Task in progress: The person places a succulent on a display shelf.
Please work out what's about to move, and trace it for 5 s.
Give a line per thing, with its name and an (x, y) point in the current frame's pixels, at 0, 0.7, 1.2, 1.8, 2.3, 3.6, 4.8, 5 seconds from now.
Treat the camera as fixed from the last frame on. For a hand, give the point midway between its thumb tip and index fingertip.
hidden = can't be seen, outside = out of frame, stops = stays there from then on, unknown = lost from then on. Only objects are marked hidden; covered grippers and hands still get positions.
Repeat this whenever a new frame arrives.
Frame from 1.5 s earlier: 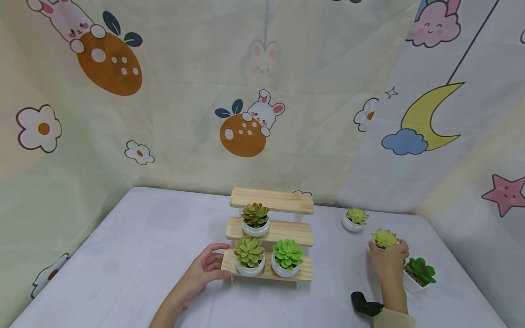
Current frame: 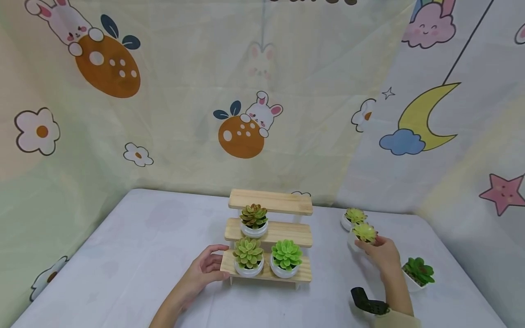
pale green succulent in square white pot: (363, 237) (359, 216) (340, 213) (311, 219) (298, 222) (286, 222) stops
right hand: (370, 240) (368, 220) (350, 216) (319, 220) (306, 223) (295, 224) stops

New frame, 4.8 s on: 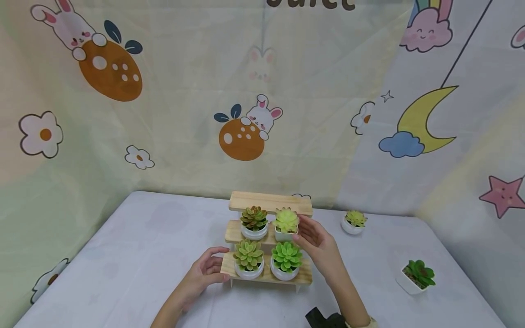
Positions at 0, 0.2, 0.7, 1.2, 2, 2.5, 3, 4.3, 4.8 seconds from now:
dark green succulent in square white pot: (416, 277) (416, 277) (416, 277) (416, 277) (416, 277) (416, 277) (416, 277) (390, 257) (377, 250)
right hand: (296, 226) (297, 226) (314, 223) (331, 224) (388, 229) (416, 239) (421, 246) (397, 253) (387, 255)

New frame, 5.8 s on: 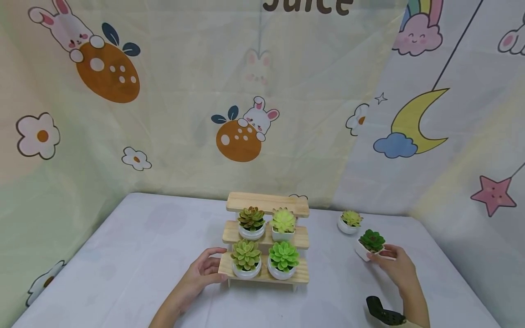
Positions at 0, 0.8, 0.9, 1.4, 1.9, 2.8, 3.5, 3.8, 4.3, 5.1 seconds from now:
dark green succulent in square white pot: (370, 245) (368, 231) (366, 228) (357, 221) (342, 216) (328, 209) (318, 207) (309, 201) (286, 188) (256, 188)
right hand: (382, 249) (380, 235) (378, 232) (369, 225) (354, 222) (339, 219) (329, 216) (319, 205) (295, 191) (267, 187)

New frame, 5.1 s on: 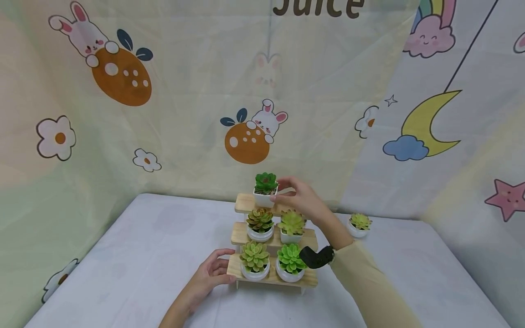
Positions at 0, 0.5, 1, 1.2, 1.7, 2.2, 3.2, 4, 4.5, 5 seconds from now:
right hand: (275, 189) (271, 192) (272, 192) (274, 191) (304, 192) (350, 201) (373, 221) (365, 230) stops

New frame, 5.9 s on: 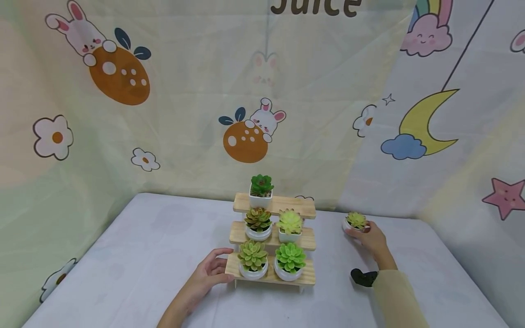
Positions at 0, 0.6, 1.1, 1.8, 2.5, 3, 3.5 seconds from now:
yellow-green succulent in round white pot: (354, 225) (354, 218) (344, 203) (313, 197) (297, 193) (289, 191) (289, 192)
right hand: (360, 228) (357, 224) (346, 206) (315, 203) (298, 201) (291, 201) (293, 204)

